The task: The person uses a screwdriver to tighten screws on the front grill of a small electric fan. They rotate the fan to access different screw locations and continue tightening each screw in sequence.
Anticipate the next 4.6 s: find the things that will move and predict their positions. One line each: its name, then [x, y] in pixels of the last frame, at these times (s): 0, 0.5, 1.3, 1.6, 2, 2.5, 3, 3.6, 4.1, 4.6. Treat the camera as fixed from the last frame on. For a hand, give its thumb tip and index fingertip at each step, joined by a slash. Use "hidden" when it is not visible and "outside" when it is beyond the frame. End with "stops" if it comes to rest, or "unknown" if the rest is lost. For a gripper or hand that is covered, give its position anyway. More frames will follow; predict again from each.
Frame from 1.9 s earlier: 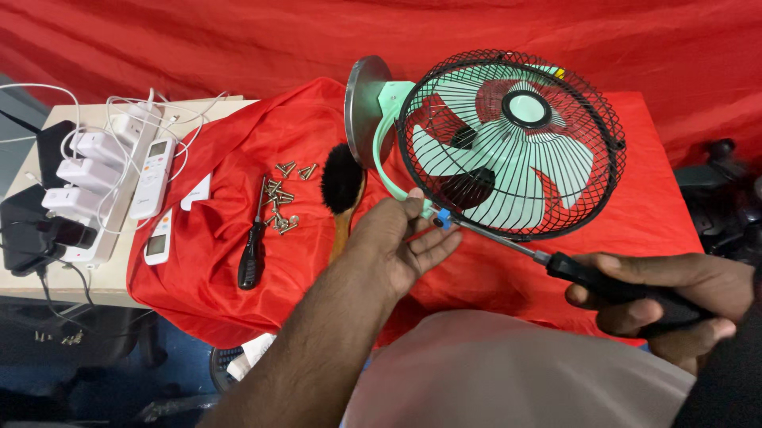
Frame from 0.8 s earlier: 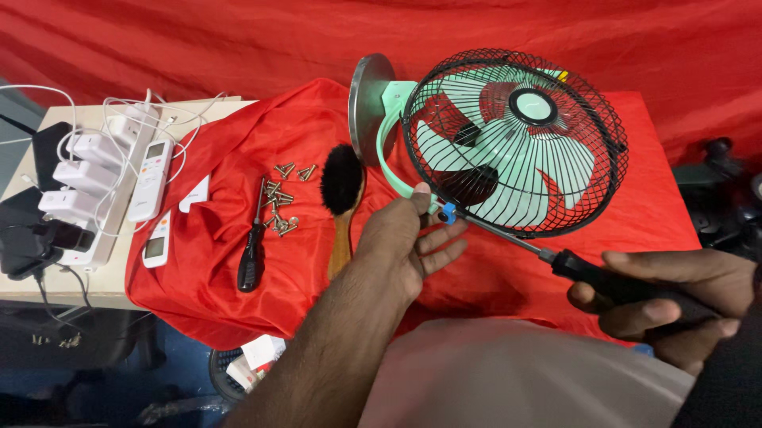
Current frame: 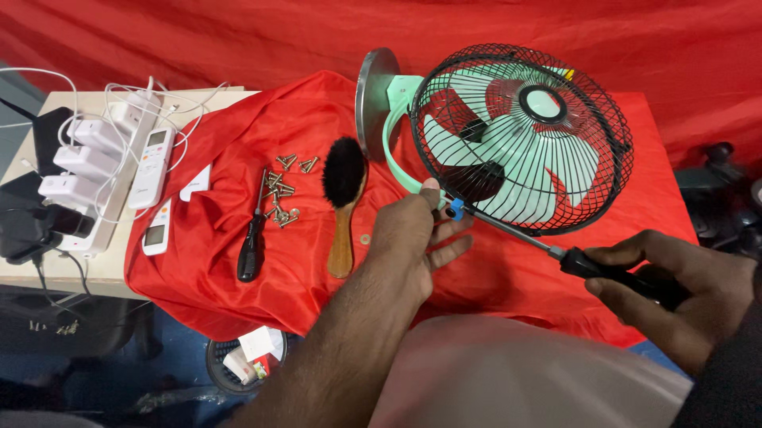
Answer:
mint green fan with black wire grill: [511, 136] [508, 135] [519, 139] [519, 136] [525, 138] [526, 141] [528, 145] [523, 144] [525, 142] [518, 143]
large black-handled screwdriver: [587, 266] [587, 264] [584, 264] [590, 272] [591, 286] [583, 286] [576, 284] stops
left hand: [432, 188]/[450, 198] [439, 181]/[460, 190] [439, 172]/[459, 185] [446, 177]/[464, 192] [448, 177]/[466, 190] [450, 172]/[464, 188] [444, 179]/[462, 192] [439, 187]/[457, 196] [446, 181]/[463, 181] [439, 187]/[456, 191]
right hand: [603, 278]/[601, 274] [594, 283]/[594, 255] [614, 261]/[588, 287] [604, 294]/[601, 271] [604, 302]/[592, 295] [597, 291]/[576, 301] [605, 283]/[574, 311] [600, 294]/[569, 307] [602, 296]/[575, 316] [597, 280]/[576, 302]

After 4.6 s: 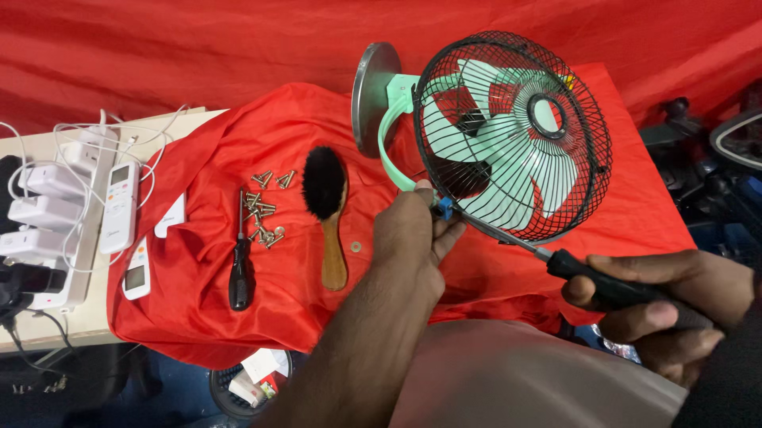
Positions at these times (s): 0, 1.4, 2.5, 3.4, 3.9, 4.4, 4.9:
left hand: [427, 190]/[444, 190] [435, 182]/[452, 188] [434, 175]/[452, 178] [436, 189]/[449, 185] stops
right hand: [596, 261]/[578, 285] [592, 275]/[589, 267] [596, 276]/[578, 275] [594, 276]/[574, 273] [590, 287]/[580, 271] [598, 275]/[598, 262] [598, 254]/[598, 265]

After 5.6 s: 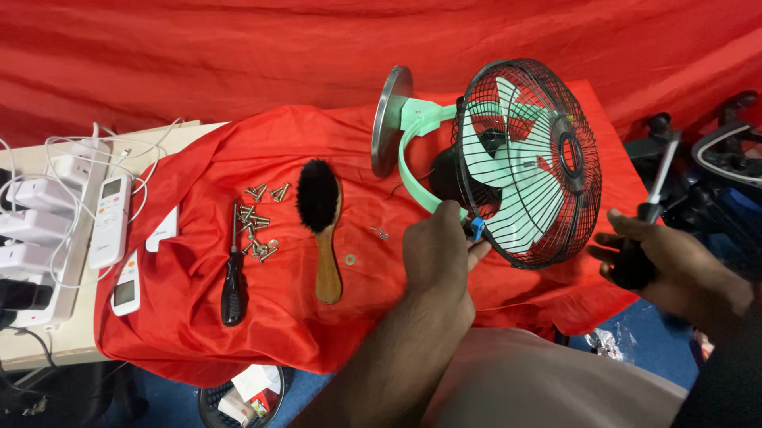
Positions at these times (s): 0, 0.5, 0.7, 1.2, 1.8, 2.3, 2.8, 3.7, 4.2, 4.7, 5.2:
mint green fan with black wire grill: [510, 159] [518, 172] [515, 171] [520, 146] [545, 109] [518, 130] [514, 139] [515, 130] [533, 129] stops
large black-handled screwdriver: [648, 216] [626, 227] [634, 224] [711, 190] outside outside [761, 80] [563, 176] [574, 166] stops
left hand: [455, 210]/[473, 221] [459, 209]/[443, 218] [498, 155]/[444, 151] [554, 121]/[452, 97] [514, 90]/[447, 97] [450, 122]/[421, 149] [415, 139]/[411, 169] [411, 158]/[394, 178] [453, 173]/[370, 125] [519, 156]/[440, 48] [462, 136]/[430, 64]
right hand: [620, 221]/[610, 234] [600, 213]/[582, 222] [601, 209]/[580, 218] [638, 168]/[606, 188] [708, 76]/[644, 102] [658, 107]/[615, 130] [687, 97]/[601, 129] [547, 204]/[546, 172] [671, 144]/[661, 144] [574, 176]/[607, 46] [610, 151]/[638, 62]

